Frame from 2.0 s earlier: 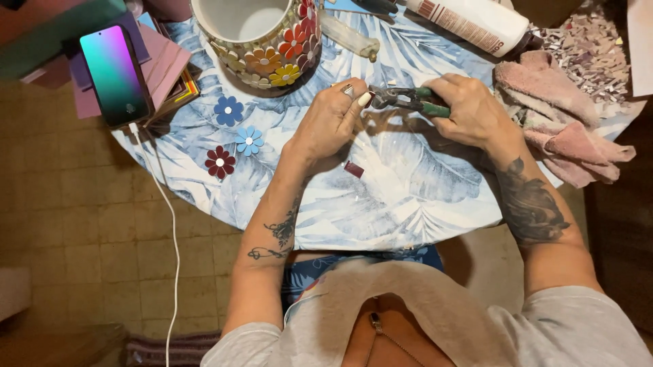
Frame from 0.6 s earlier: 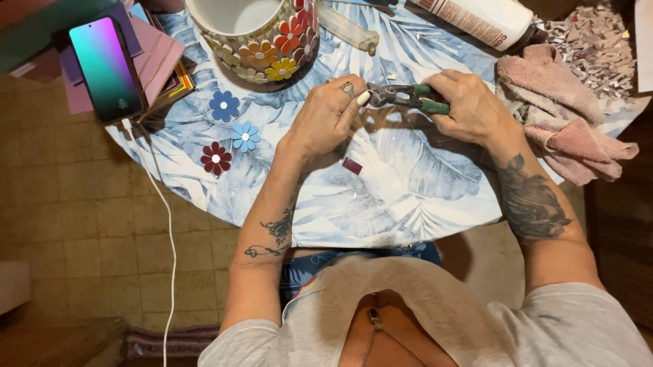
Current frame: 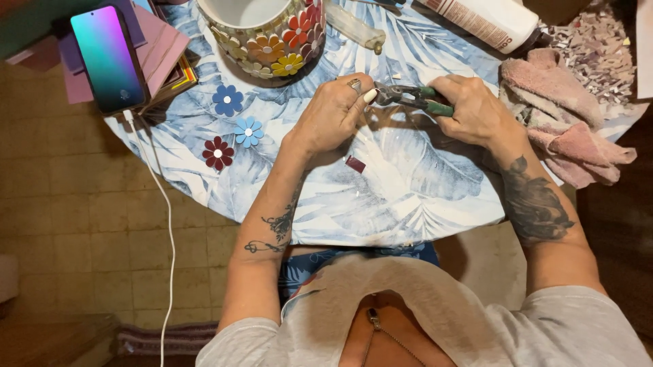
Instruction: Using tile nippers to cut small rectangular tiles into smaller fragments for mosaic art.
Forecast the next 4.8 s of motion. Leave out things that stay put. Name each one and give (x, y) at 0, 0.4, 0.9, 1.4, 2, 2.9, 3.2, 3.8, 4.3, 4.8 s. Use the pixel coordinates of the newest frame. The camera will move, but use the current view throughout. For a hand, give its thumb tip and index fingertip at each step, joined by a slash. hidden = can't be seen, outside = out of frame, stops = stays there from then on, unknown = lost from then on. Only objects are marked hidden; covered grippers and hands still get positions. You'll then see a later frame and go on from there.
green-handled tile nippers: (412, 97) (413, 97) (413, 94) (429, 73) (429, 70) (454, 60) (455, 61) (447, 65) (445, 68) (434, 74)
small dark red tile piece: (355, 164) (355, 164) (355, 164) (355, 164) (355, 164) (355, 164) (357, 166) (366, 125) (383, 65) (368, 73)
left hand: (368, 93)/(370, 104) (368, 94)/(371, 105) (367, 92)/(372, 102) (366, 88)/(354, 103) (373, 95)/(360, 108) (363, 89)/(370, 70) (343, 161)/(352, 147) (369, 144)/(371, 130) (385, 77)/(385, 50) (363, 71)/(360, 65)
right hand: (434, 116)/(433, 101) (434, 114)/(438, 103) (428, 106)/(434, 97) (447, 88)/(446, 91) (449, 91)/(447, 84) (461, 90)/(460, 79) (465, 90)/(461, 78) (452, 91)/(457, 78) (443, 86)/(451, 71) (441, 87)/(443, 74)

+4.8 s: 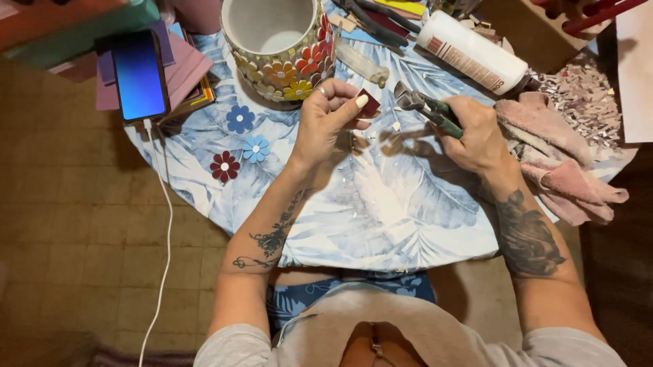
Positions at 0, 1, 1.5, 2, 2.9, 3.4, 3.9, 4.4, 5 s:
green-handled tile nippers: (430, 109) (414, 113) (412, 119) stops
small dark red tile piece: (368, 103) (368, 98) (374, 103) (375, 106) (376, 105) (377, 107) (379, 107) stops
left hand: (362, 99)/(360, 94) (371, 99)/(365, 87) (374, 104)/(369, 94) (376, 108)/(373, 98) (374, 106)/(373, 96) (376, 108)/(375, 97) (372, 109)/(374, 98) stops
right hand: (436, 121)/(438, 110) (433, 127)/(435, 116) (428, 134)/(429, 116) (427, 130)/(438, 121) (432, 136)/(435, 116) (429, 129)/(439, 120) (428, 130)/(435, 117) (427, 131)/(436, 117) (436, 138)/(432, 109)

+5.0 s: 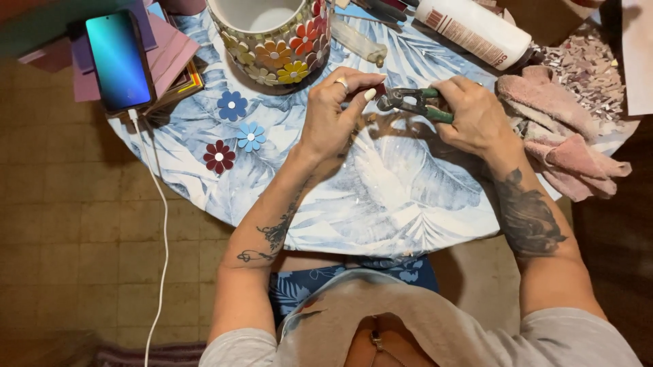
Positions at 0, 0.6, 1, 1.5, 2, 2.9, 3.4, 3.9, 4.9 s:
left hand: (369, 90)/(381, 76) (367, 91)/(379, 78) (367, 93)/(380, 83) (373, 92)/(373, 82) (371, 94)/(375, 87) (376, 88)/(372, 77) (373, 88)/(372, 79) (374, 90)/(374, 79) (372, 91)/(371, 97)
right hand: (437, 117)/(433, 87) (431, 116)/(430, 91) (440, 108)/(444, 103) (432, 115)/(432, 93) (439, 114)/(438, 95) (432, 115)/(436, 98) (440, 115)/(432, 93) (441, 111)/(449, 107) (433, 113)/(436, 102)

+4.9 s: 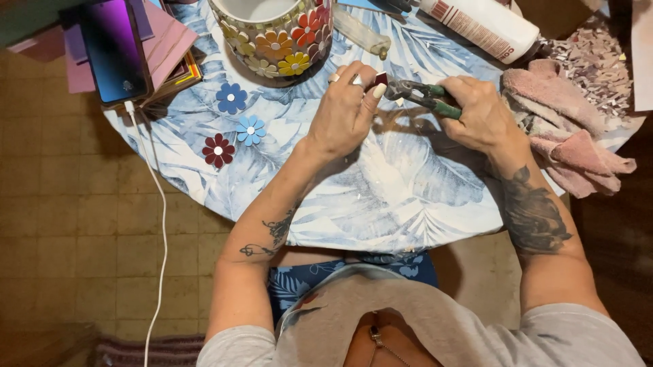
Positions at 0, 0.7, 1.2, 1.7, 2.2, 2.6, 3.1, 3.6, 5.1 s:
small dark red tile piece: (381, 80) (381, 86) (382, 87) (381, 90) (382, 96) (386, 90) (384, 91) (383, 90) (383, 95)
left hand: (377, 86)/(375, 93) (377, 86)/(367, 104) (376, 87)/(367, 103) (376, 89)/(362, 108) (374, 96)/(357, 114) (379, 88)/(377, 100) (376, 93)/(363, 118) (374, 88)/(372, 103) (375, 96)/(370, 106)
right hand: (438, 110)/(440, 98) (430, 108)/(447, 113) (440, 115)/(433, 96) (436, 112)/(443, 107) (438, 117)/(437, 101) (441, 114)/(439, 95) (436, 111)/(449, 110) (437, 113)/(435, 98) (442, 115)/(435, 96)

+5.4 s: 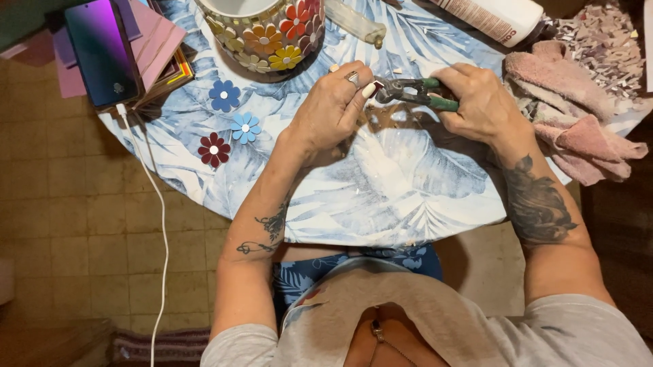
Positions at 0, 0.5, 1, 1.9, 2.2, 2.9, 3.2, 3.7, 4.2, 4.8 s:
green-handled tile nippers: (415, 92) (416, 91) (415, 88) (416, 89) (417, 92) (417, 88) (416, 87) (418, 89) (473, 35) (472, 30)
small dark red tile piece: (377, 87) (374, 86) (375, 84) (376, 86) (377, 87) (375, 81) (376, 80) (376, 80) (365, 67) (372, 69)
left hand: (365, 89)/(362, 98) (367, 85)/(358, 100) (365, 87)/(361, 97) (359, 94)/(360, 97) (363, 89)/(360, 99) (368, 80)/(359, 97) (369, 79)/(361, 95) (370, 79)/(361, 98) (365, 71)/(361, 58) (373, 90)/(376, 53)
right hand: (444, 103)/(436, 85) (440, 104)/(440, 92) (440, 102)/(434, 80) (444, 107)/(435, 80) (442, 106)/(437, 86) (442, 105)/(435, 81) (441, 104)/(433, 82) (432, 96)/(446, 97) (446, 63)/(440, 73) (450, 59)/(440, 66)

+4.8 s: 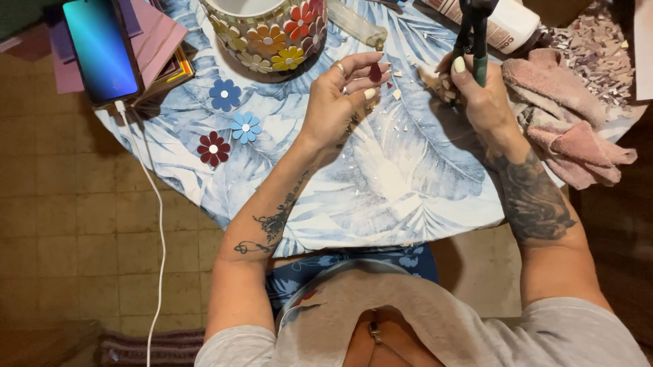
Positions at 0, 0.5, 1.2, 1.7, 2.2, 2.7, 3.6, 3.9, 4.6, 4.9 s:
green-handled tile nippers: (473, 37) (466, 39) (424, 76) (414, 87) (415, 85) (418, 87) (414, 90) (412, 90) (414, 92) (419, 79)
small dark red tile piece: (375, 72) (368, 73) (364, 64) (372, 72) (377, 72) (377, 80) (376, 82) (376, 81) (374, 83) hidden
left hand: (376, 94)/(380, 57) (368, 74)/(367, 65) (362, 70)/(363, 49) (372, 74)/(374, 56) (380, 78)/(379, 60) (365, 69)/(370, 65) (371, 75)/(363, 92) (371, 76)/(363, 93) (369, 77)/(360, 97) (367, 74)/(355, 95)
right hand: (452, 64)/(441, 71) (446, 70)/(435, 75) (437, 89)/(442, 81) (428, 104)/(431, 83) (430, 106)/(430, 84) (435, 101)/(435, 86) (436, 106)/(432, 92) (435, 105)/(430, 91) (434, 104)/(434, 98) (436, 94)/(435, 86)

